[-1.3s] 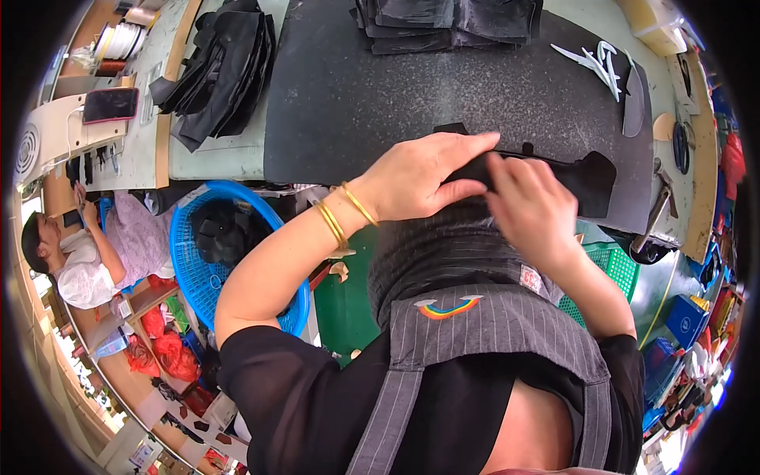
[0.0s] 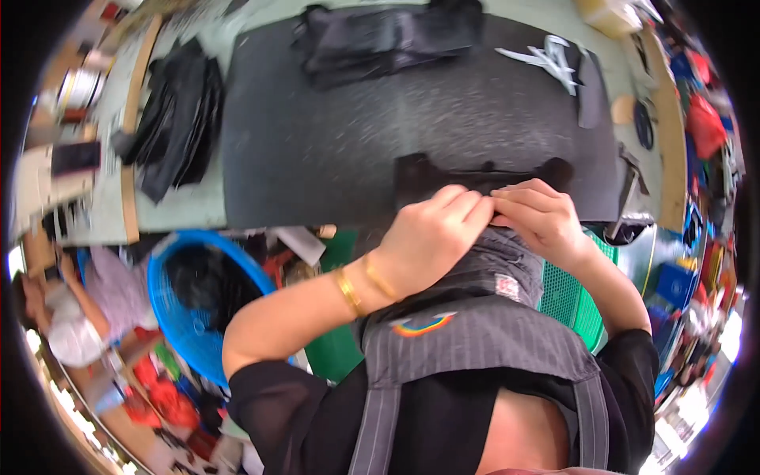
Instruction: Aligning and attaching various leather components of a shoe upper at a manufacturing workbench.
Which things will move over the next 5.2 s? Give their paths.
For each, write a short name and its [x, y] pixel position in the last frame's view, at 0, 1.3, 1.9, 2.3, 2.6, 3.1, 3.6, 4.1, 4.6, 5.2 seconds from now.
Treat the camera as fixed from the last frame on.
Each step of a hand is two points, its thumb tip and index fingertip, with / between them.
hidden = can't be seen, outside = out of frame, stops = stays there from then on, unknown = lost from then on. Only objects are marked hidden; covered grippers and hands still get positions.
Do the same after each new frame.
black leather shoe upper piece: [481, 185] [481, 191] [479, 180] [482, 185] [479, 183] [489, 182] [419, 23] [394, 17] [411, 9] [411, 9]
black leather shoe upper piece: hidden hidden hidden hidden hidden hidden hidden [411, 51] [429, 72] [527, 152]
grey half-moon heel stiffener: [588, 90] [588, 90] [588, 90] [588, 90] [588, 90] [588, 90] [588, 90] [588, 90] [592, 97] [589, 122]
stack of black leather pieces: [389, 42] [389, 42] [389, 42] [389, 42] [389, 42] [389, 42] [389, 42] [393, 32] [410, 12] [410, 12]
left hand: [469, 231]/[482, 210] [473, 228]/[487, 208] [415, 186]/[446, 174] [463, 222]/[475, 203] [470, 221]/[485, 206] [467, 214]/[482, 198] [381, 63]/[389, 14] [403, 94]/[431, 74] [432, 135]/[447, 90] [614, 103]/[607, 60]
right hand: [498, 226]/[495, 204] [498, 246]/[496, 201] [494, 221]/[480, 181] [508, 236]/[508, 213] [513, 229]/[511, 215] [535, 224]/[535, 203] [442, 91]/[437, 68] [439, 29]/[429, 25] [539, 51]/[551, 40] [618, 137]/[617, 128]

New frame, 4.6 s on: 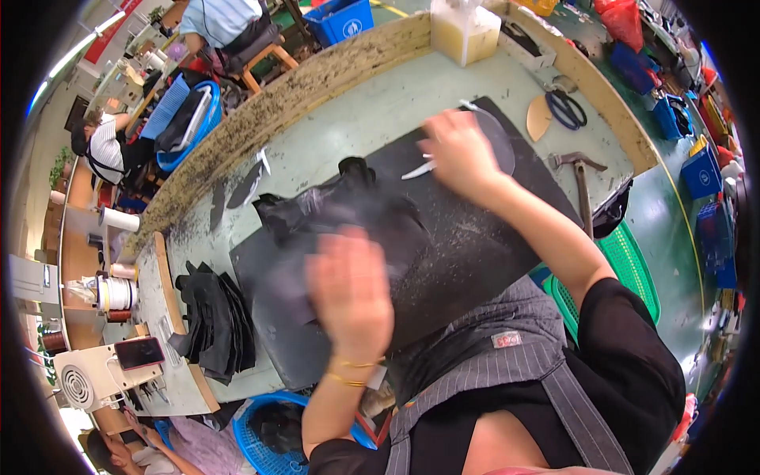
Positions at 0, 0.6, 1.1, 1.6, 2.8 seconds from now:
black leather shoe upper piece: [344, 261] [430, 275] stops
grey half-moon heel stiffener: [496, 140] [502, 170] [573, 162] [433, 276] [441, 249]
left hand: [378, 288]/[365, 261] [488, 163]/[462, 129] [515, 138]/[490, 112] [402, 296]/[397, 288] [421, 298]/[427, 271]
right hand: [426, 151]/[429, 133] [518, 176]/[514, 168] [583, 166]/[586, 151] [445, 279]/[454, 270] [452, 290]/[440, 270]

